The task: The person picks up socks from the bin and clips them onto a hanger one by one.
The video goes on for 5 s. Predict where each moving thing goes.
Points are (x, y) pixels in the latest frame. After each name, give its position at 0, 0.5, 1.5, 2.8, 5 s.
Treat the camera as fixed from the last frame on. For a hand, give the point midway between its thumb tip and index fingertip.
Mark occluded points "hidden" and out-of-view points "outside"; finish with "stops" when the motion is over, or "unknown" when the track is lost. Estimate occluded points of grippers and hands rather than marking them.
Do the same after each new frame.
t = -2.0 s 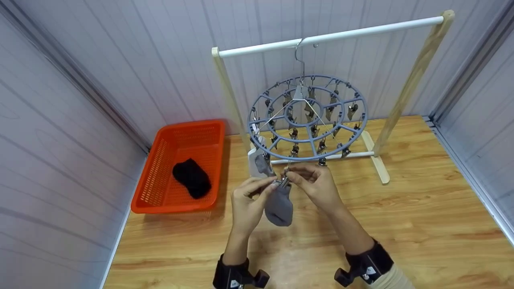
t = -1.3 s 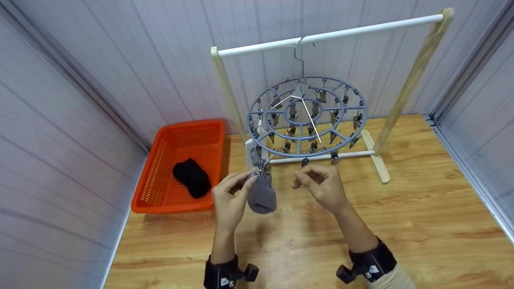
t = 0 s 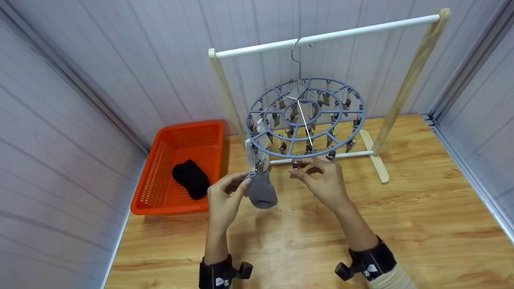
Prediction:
gray sock: (262, 191) (283, 176) stops
left hand: (247, 175) (248, 177) (228, 177) (190, 150) (175, 165)

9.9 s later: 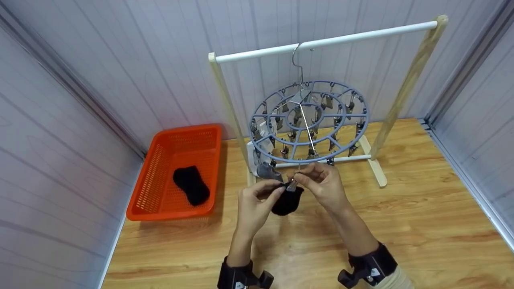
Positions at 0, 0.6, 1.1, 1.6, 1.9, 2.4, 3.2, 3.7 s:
black sock: (287, 201) (279, 201) (280, 202) (270, 198) (263, 197) (258, 195) (270, 192) (288, 179)
left hand: (281, 185) (279, 184) (277, 184) (264, 180) (256, 178) (250, 177) (259, 180) unknown
right hand: (294, 176) (288, 180) (285, 178) (291, 180) (304, 175) (301, 168) (299, 170) unknown

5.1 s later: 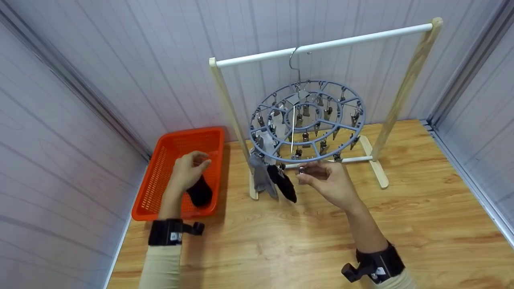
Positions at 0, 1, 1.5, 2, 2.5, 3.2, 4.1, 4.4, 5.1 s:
black sock: (199, 192) (196, 185) (197, 186) (196, 185) (197, 186) (197, 179) (204, 155) (224, 165) (263, 192)
left hand: (208, 157) (185, 166) (186, 171) (183, 167) (183, 168) (182, 155) (185, 137) (203, 146) (249, 173)

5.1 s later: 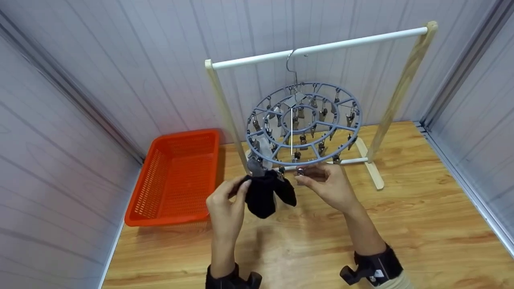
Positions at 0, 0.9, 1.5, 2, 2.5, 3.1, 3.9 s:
black sock: (260, 196) (277, 201) (286, 204) (289, 205) (288, 206) (284, 210) (295, 202)
left hand: (245, 177) (265, 181) (276, 185) (280, 186) (280, 186) (278, 185) (269, 181)

